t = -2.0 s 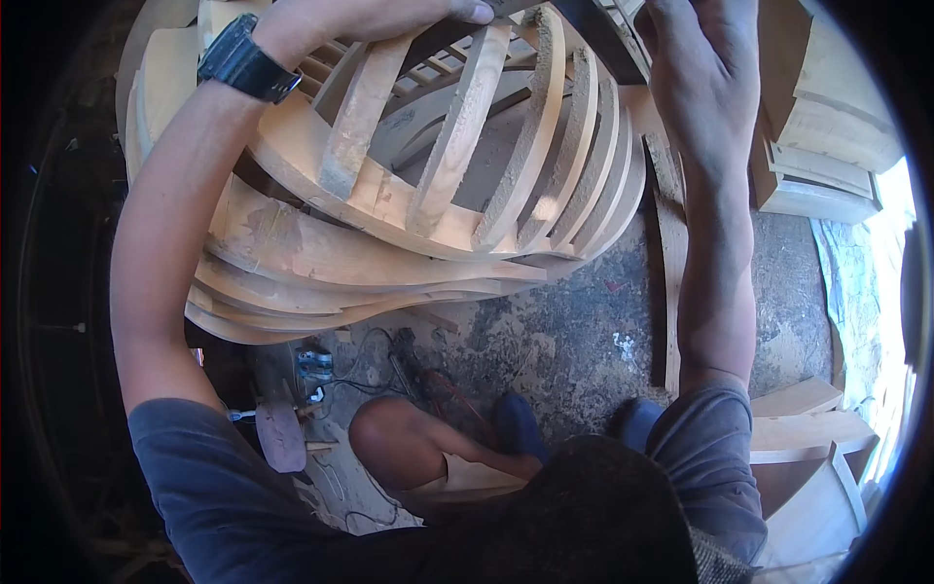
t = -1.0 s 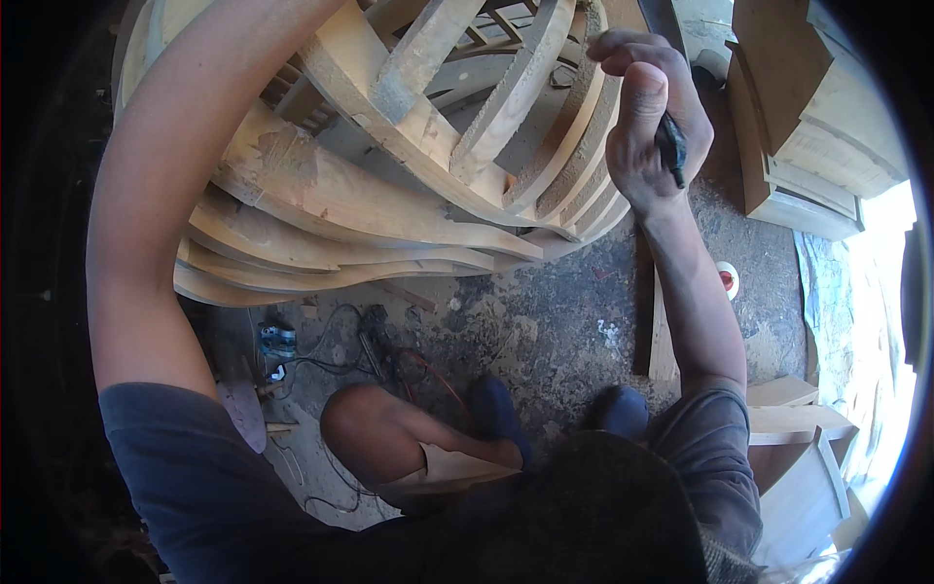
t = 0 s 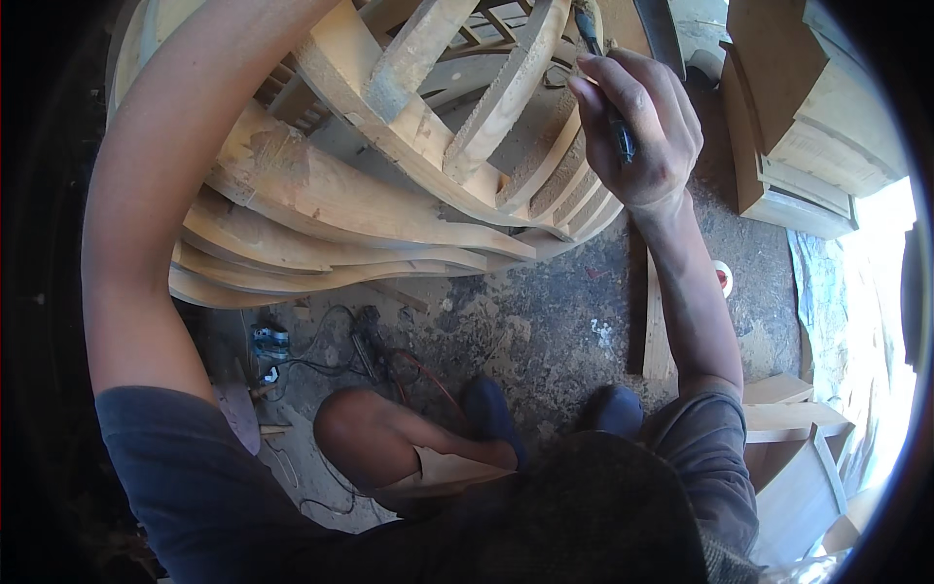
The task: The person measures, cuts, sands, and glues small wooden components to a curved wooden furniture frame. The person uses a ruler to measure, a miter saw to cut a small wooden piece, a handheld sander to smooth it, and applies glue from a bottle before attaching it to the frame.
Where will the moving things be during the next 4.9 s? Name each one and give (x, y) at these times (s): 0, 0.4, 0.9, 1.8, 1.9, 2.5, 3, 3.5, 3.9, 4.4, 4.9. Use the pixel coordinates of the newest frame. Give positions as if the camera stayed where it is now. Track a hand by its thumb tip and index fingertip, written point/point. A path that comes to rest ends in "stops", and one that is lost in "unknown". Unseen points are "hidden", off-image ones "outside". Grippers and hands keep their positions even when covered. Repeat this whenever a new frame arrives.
black and blue pen: (606, 82) (591, 80) (592, 79) (776, 25) (760, 20) (706, 9) (667, 5) outside stops
metal try square with blue handle: (658, 32) (658, 32) (658, 32) hidden hidden hidden (651, 112) (621, 110) stops
right hand: (560, 80)/(582, 62) (554, 71)/(566, 48) (564, 73)/(566, 53) outside outside unknown

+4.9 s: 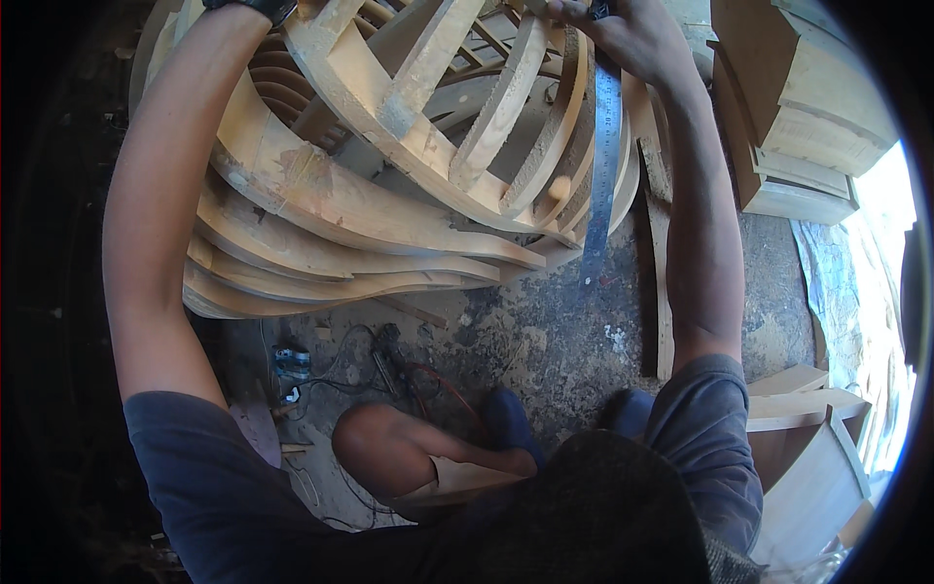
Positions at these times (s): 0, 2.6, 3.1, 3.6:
left hand: outside (520, 12)/outside (516, 3)/outside outside

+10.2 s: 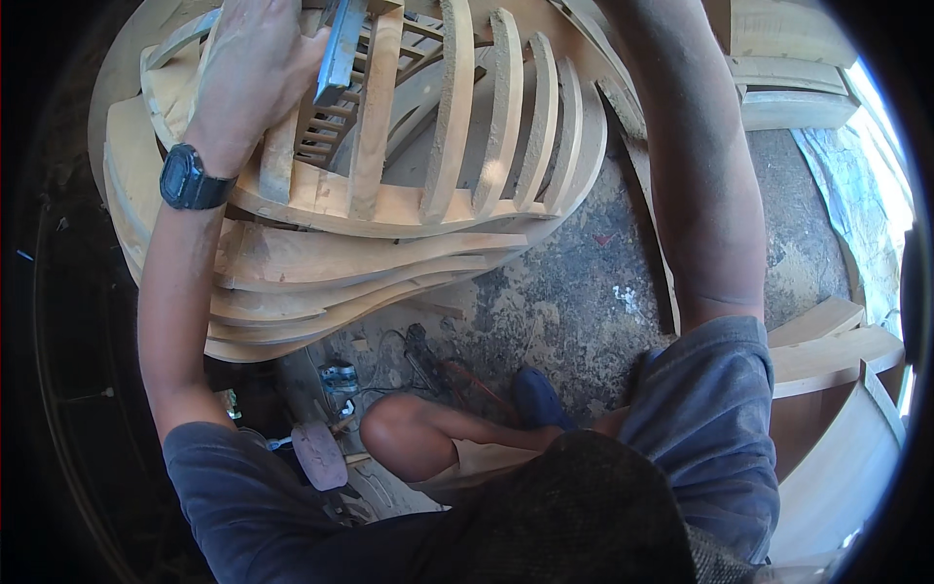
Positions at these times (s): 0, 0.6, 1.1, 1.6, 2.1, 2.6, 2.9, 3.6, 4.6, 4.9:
black and blue pen: hidden hidden hidden hidden outside hidden hidden (160, 53) (281, 432) (329, 430)
metal try square with blue handle: (343, 44) (415, 23) (419, 19) (421, 14) (420, 8) outside hidden (329, 61) (318, 436) (361, 443)
small curved wooden piece: hidden hidden hidden hidden hidden outside (200, 72) (228, 423) (358, 490) (383, 519)
left hand: (336, 12)/outside (338, 17)/outside (347, 15)/outside (342, 12)/outside (332, 23)/outside (302, 10)/outside (208, 80)/(213, 45) (248, 443)/(240, 417) (376, 486)/(374, 483) (398, 514)/(398, 510)

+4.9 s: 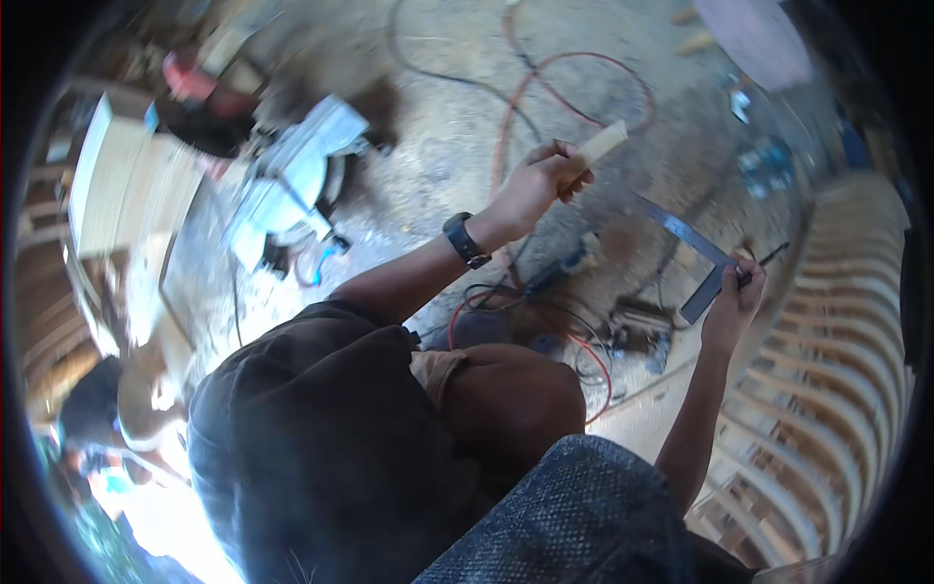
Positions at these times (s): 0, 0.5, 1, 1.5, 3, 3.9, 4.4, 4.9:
black and blue pen: (762, 263) (674, 199) (661, 127) hidden (386, 217) (370, 265) (363, 286) (363, 286)
metal try square with blue handle: (703, 245) (599, 188) (582, 185) stops
small curved wooden piece: (595, 147) (338, 197) (277, 261) (265, 237) (252, 239) (269, 220) (278, 199) (282, 195)
left hand: (571, 160)/(577, 159) (334, 224)/(341, 206) (291, 279)/(281, 269) (276, 246)/(268, 241) unknown
right hand: (729, 269)/(738, 262) (650, 205)/(660, 196) (649, 113)/(646, 116) (837, 165)/(774, 136) (387, 159)/(408, 177) (611, 442)/(612, 443) (235, 29)/(260, 21) (174, 62)/(176, 55)

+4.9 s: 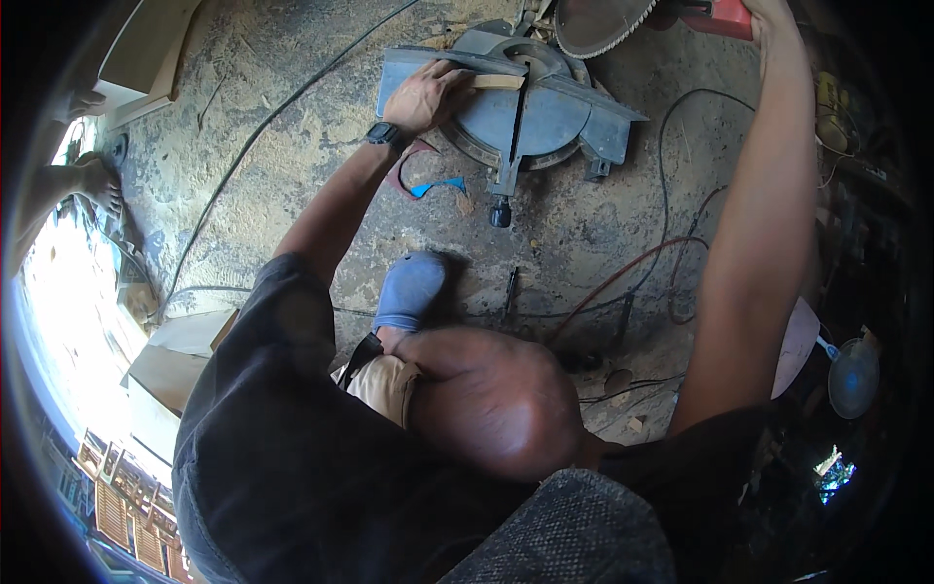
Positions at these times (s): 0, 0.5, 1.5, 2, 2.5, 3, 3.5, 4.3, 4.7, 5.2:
small curved wooden piece: (490, 82) (500, 79) (509, 79) stops
miter saw with red handle: (540, 70) (571, 86) (562, 103) (564, 102) (561, 104) (557, 106) stops
right hand: outside (736, 22)/(739, 23) (700, 107)/(719, 102) (706, 92)/(724, 87) (704, 98)/(723, 93) (696, 108)/(718, 104) (695, 111)/(717, 106) (698, 111)/(719, 105) (694, 113)/(715, 109) (690, 121)/(710, 117)

